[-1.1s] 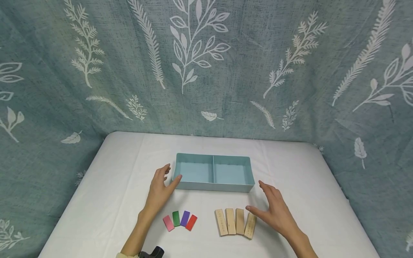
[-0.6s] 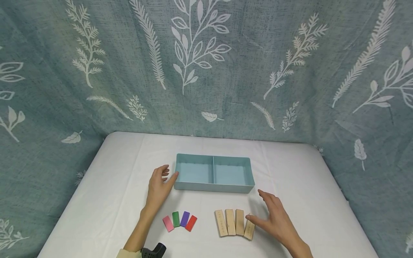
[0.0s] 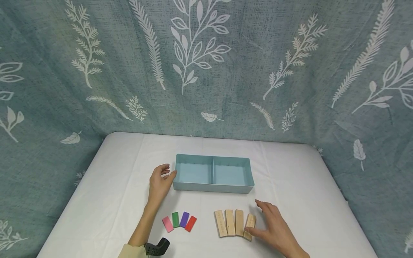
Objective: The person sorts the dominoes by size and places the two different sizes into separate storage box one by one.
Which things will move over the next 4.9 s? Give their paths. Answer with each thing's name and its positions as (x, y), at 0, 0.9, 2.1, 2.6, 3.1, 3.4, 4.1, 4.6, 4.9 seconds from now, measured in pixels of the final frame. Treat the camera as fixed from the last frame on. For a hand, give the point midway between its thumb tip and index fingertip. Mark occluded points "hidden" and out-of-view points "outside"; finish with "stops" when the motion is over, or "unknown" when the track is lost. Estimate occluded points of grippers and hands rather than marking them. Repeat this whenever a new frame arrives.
plain wooden domino block: (250, 226) (250, 226) (250, 227) (250, 227) (250, 226) (250, 225) (251, 223) (251, 217) (248, 207)
right hand: (252, 211) (251, 221) (252, 225) (252, 225) (251, 223) (252, 222) (254, 220) (255, 214) (252, 205)

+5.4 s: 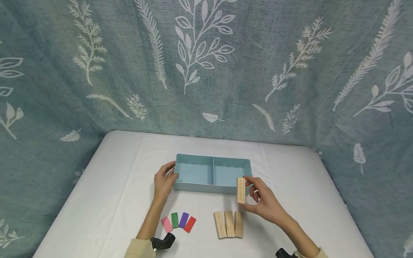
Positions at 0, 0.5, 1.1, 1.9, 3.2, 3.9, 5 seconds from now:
plain wooden domino block: (241, 191) (235, 177) (227, 168) (217, 172) stops
right hand: (245, 189) (239, 176) (231, 168) (221, 171) (221, 174) (224, 171) (243, 185)

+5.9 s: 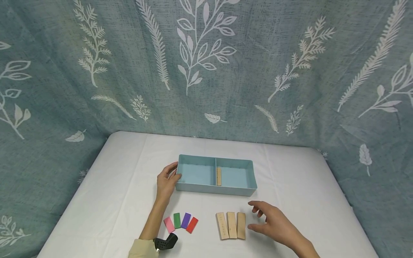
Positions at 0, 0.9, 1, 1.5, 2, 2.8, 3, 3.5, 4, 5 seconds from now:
plain wooden domino block: (241, 226) (241, 226) (241, 226) (241, 225) (241, 225) (244, 213) (245, 207) (244, 186) (239, 172) (225, 176)
right hand: (251, 211) (244, 220) (243, 220) (242, 223) (242, 224) (246, 210) (247, 204) (246, 185) (240, 172) (229, 174)

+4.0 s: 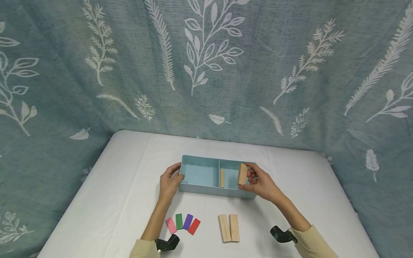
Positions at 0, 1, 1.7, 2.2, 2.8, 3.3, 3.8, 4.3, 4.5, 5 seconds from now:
plain wooden domino block: (243, 174) (229, 177) stops
right hand: (244, 174) (232, 175) (232, 176) (234, 175) (247, 174) (252, 206) (245, 223) (240, 225) stops

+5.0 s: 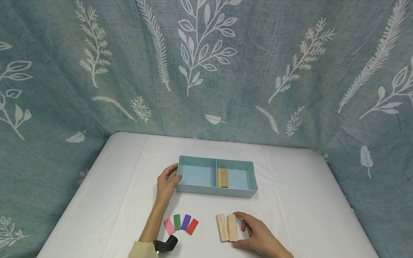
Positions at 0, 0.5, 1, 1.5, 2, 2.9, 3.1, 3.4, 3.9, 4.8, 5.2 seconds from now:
plain wooden domino block: (232, 227) (234, 228) (237, 219) (241, 201) (241, 181) (234, 173) (233, 175) (231, 176) stops
right hand: (236, 225) (239, 226) (241, 217) (244, 199) (244, 180) (239, 172) (237, 173) (235, 174) (237, 177) (236, 173) (239, 172)

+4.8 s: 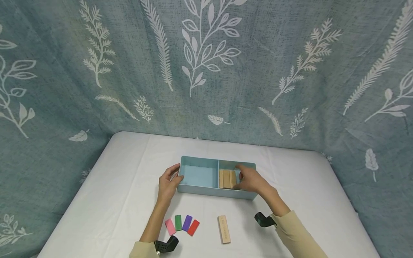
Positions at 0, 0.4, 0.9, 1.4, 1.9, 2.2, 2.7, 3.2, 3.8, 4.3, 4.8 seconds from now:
plain wooden domino block: (224, 229) (224, 229) (224, 229) (224, 229) (224, 229) (224, 229) (224, 229) (225, 230) (227, 228) (231, 226) (237, 219)
right hand: (239, 175) (241, 174) (246, 176) (239, 200) (234, 220) (232, 225) (232, 228) (231, 228) (232, 225) (235, 222) (242, 216)

